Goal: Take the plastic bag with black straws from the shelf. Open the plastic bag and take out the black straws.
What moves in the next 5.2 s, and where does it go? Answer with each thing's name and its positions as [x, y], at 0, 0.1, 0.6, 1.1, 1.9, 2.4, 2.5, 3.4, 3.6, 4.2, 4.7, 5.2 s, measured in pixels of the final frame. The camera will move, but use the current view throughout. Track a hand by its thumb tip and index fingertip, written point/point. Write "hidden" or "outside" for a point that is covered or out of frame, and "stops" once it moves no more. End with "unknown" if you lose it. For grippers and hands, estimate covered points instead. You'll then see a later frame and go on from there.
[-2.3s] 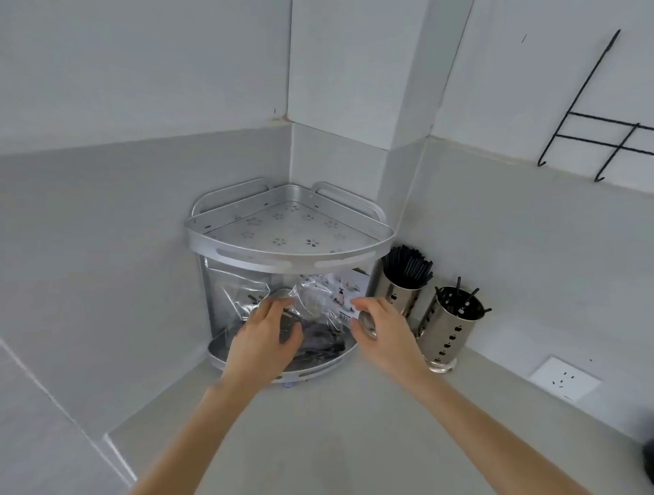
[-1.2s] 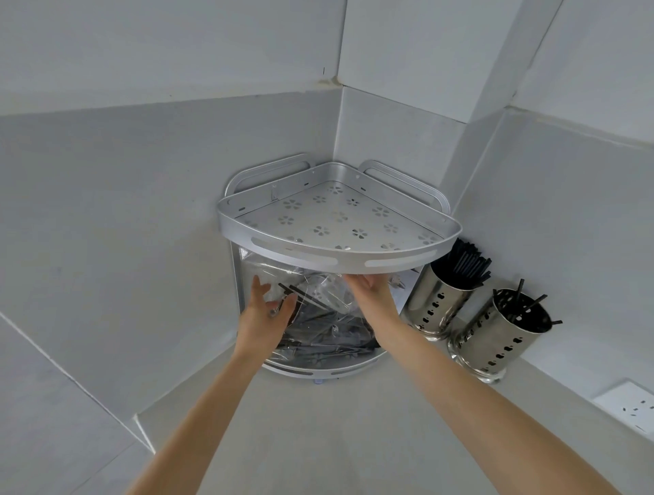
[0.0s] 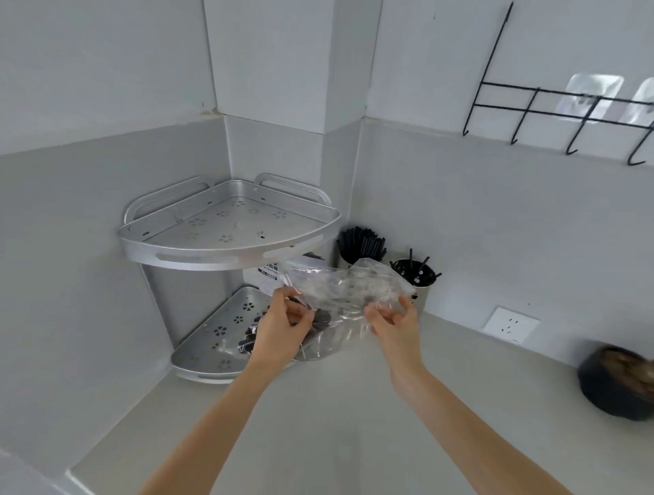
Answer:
clear plastic bag: [335, 304] [356, 304] [432, 346] [444, 347] [457, 348] [458, 352] [457, 350] [454, 350] [453, 340] [445, 339] [438, 337] [443, 340]
bunch of black straws: [307, 329] [326, 333] [419, 386] [432, 383] [443, 384] [442, 391] [441, 391] [438, 384] [437, 387] [431, 380] [421, 380] [425, 377]
left hand: [316, 310]/[305, 294] [333, 307]/[324, 289] [400, 316]/[389, 292] [403, 302]/[404, 299] [409, 286]/[416, 289] [405, 294]/[415, 292] [400, 293]/[411, 290] [404, 293]/[419, 285] [397, 294]/[411, 281] [383, 276]/[397, 278] [376, 271]/[389, 271] [375, 265]/[391, 269]
right hand: [368, 307]/[398, 293] [388, 309]/[422, 294] [463, 327]/[492, 323] [490, 330]/[508, 329] [460, 295]/[460, 279] [469, 292]/[463, 289] [464, 290]/[459, 289] [425, 282]/[411, 278] [437, 265]/[429, 254] [457, 288]/[444, 301] [476, 288]/[467, 295] [491, 290]/[487, 298]

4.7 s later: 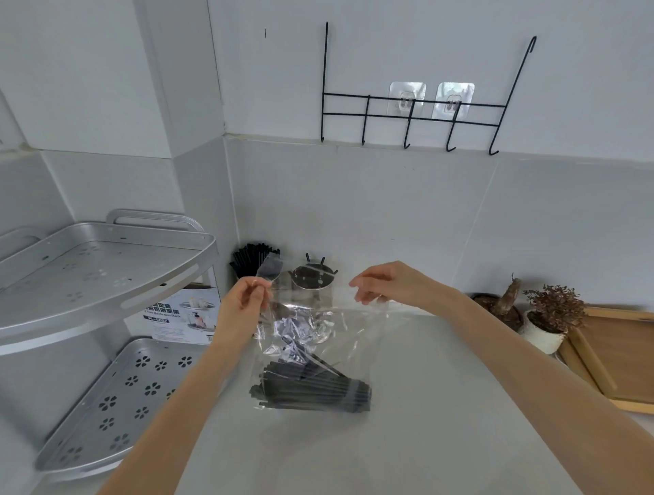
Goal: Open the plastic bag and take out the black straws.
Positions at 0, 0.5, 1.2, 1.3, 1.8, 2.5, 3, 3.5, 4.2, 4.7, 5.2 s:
clear plastic bag: [317, 340] [321, 342] [364, 344] [374, 350] [331, 324] [330, 333] [327, 319] [322, 315] [322, 303] [325, 261] [342, 268]
bunch of black straws: [312, 387] [315, 382] [368, 379] [383, 385] [326, 354] [324, 371] [319, 368] [317, 371] [324, 359] [344, 319] [372, 301]
left hand: [261, 288]/[273, 285] [260, 282]/[274, 283] [281, 266]/[268, 253] [319, 275]/[312, 259] [330, 299]/[335, 272] [305, 299]/[317, 306] [301, 308]/[301, 303] [304, 350]/[294, 347] [298, 352]/[302, 347] [308, 311]/[313, 305] [341, 324]/[331, 298]
right hand: [352, 280]/[347, 289] [364, 279]/[362, 287] [365, 245]/[360, 251] [364, 237]/[361, 239] [349, 255]/[351, 257] [350, 247]/[350, 237] [390, 302]/[379, 289] [365, 354]/[365, 343] [365, 344]/[370, 338] [394, 316]/[392, 316] [418, 268]/[417, 268]

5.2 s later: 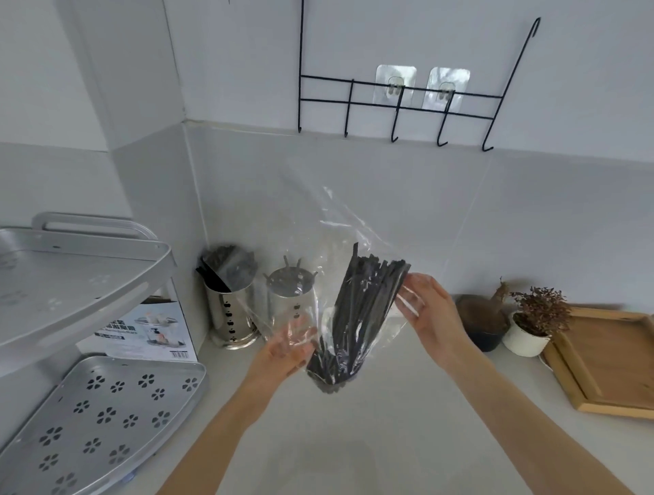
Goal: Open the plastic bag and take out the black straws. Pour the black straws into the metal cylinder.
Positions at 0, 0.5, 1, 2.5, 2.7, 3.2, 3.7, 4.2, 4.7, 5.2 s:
clear plastic bag: [322, 281] [309, 256] [319, 266] [336, 230] [350, 226] [370, 234] [345, 213] [344, 192] [332, 196] [324, 191]
bunch of black straws: [356, 318] [347, 298] [338, 305] [341, 286] [358, 283] [380, 269] [375, 248] [379, 223] [340, 247] [329, 248]
left hand: [321, 348]/[310, 314] [321, 345]/[318, 340] [333, 343]/[325, 315] [350, 295]/[350, 281] [347, 294]/[346, 283] [353, 267]/[361, 267] [335, 258]/[339, 268] [343, 244]/[352, 252] [335, 248]/[346, 247] [328, 245]/[342, 242]
right hand: [407, 279]/[407, 281] [402, 247]/[399, 250] [404, 243]/[408, 248] [384, 303]/[370, 295] [403, 296]/[384, 295] [422, 249]/[407, 262] [396, 211]/[389, 223] [392, 175]/[394, 191] [368, 170]/[372, 183] [360, 159]/[366, 170]

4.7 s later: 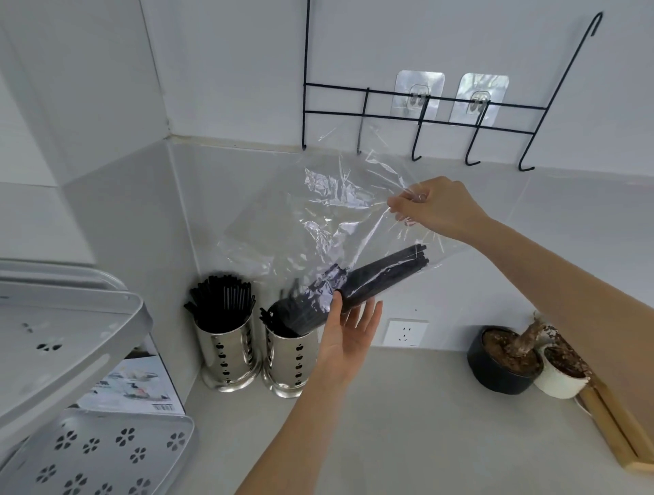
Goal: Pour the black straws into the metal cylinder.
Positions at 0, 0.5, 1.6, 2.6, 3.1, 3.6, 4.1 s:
clear plastic bag: [342, 227] [334, 220] [328, 173] [329, 174] [327, 170] [349, 170] [350, 185]
bunch of black straws: [353, 288] [339, 289] [304, 288] [305, 293] [297, 295] [305, 294] [311, 290]
left hand: [347, 288]/[359, 286] [338, 283]/[354, 279] [323, 260]/[347, 254] [333, 267]/[351, 261] [332, 294]/[332, 294] [321, 279]/[330, 288] [318, 286]/[329, 287]
right hand: [388, 198]/[391, 211] [378, 185]/[384, 197] [335, 137]/[364, 137] [342, 129]/[357, 128] [349, 122]/[359, 125] [375, 123]/[389, 125] [373, 143]/[383, 147]

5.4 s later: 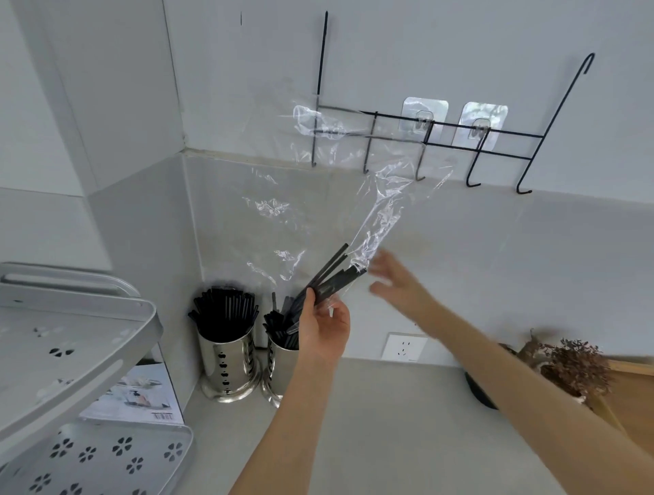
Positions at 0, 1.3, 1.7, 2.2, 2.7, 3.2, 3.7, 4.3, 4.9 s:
clear plastic bag: [332, 199] [321, 196] [319, 194] [305, 195] [324, 173] [326, 174] [347, 128] [326, 154] [349, 146]
bunch of black straws: [316, 294] [318, 290] [321, 289] [320, 288] [316, 295] [317, 292] [309, 293] [313, 297] [307, 311]
left hand: [317, 286]/[328, 284] [286, 301]/[292, 285] [308, 306]/[310, 282] [310, 315]/[307, 301] [305, 316]/[305, 303] [316, 313]/[307, 299] [300, 304]/[304, 304] [311, 301]/[315, 300] [315, 303]/[307, 291]
right hand: [359, 284]/[360, 252] [334, 245]/[331, 245] [334, 239]/[327, 245] [332, 234]/[327, 244] [365, 207]/[349, 215] [356, 209]/[340, 216] [382, 177]/[364, 184] [368, 186]/[355, 190] [392, 178]/[378, 181]

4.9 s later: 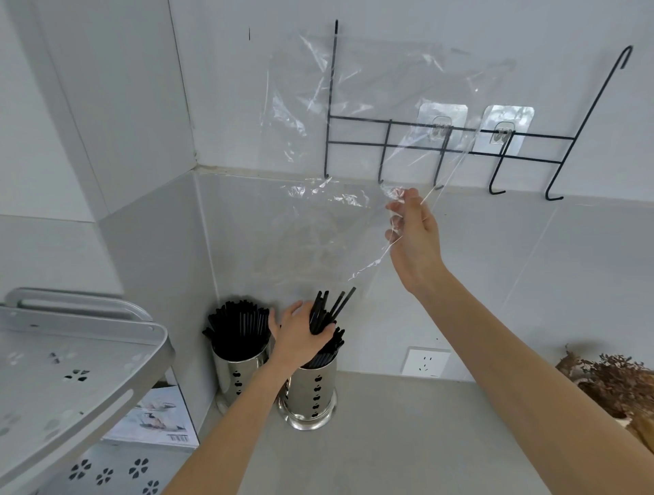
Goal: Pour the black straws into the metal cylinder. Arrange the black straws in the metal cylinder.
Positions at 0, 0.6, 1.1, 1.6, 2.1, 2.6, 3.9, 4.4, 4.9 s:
clear plastic bag: [363, 158] [374, 170] [414, 137] [391, 203] [346, 427] outside outside stops
bunch of black straws: [323, 329] [322, 338] [314, 345] [314, 345] [314, 345] [314, 345] [314, 345] [322, 337] [312, 335]
left hand: [331, 319]/[322, 307] [326, 317]/[320, 308] [300, 264]/[293, 258] [285, 264]/[281, 249] [266, 442]/[268, 444] outside [309, 367]/[274, 324] [335, 318]/[331, 295] [296, 302]/[299, 309]
right hand: [409, 189]/[395, 193] [414, 199]/[403, 202] [460, 179]/[442, 182] [485, 236]/[467, 243] [433, 436]/[445, 431] outside [350, 353]/[366, 338] [312, 343]/[326, 313] [320, 335]/[321, 320]

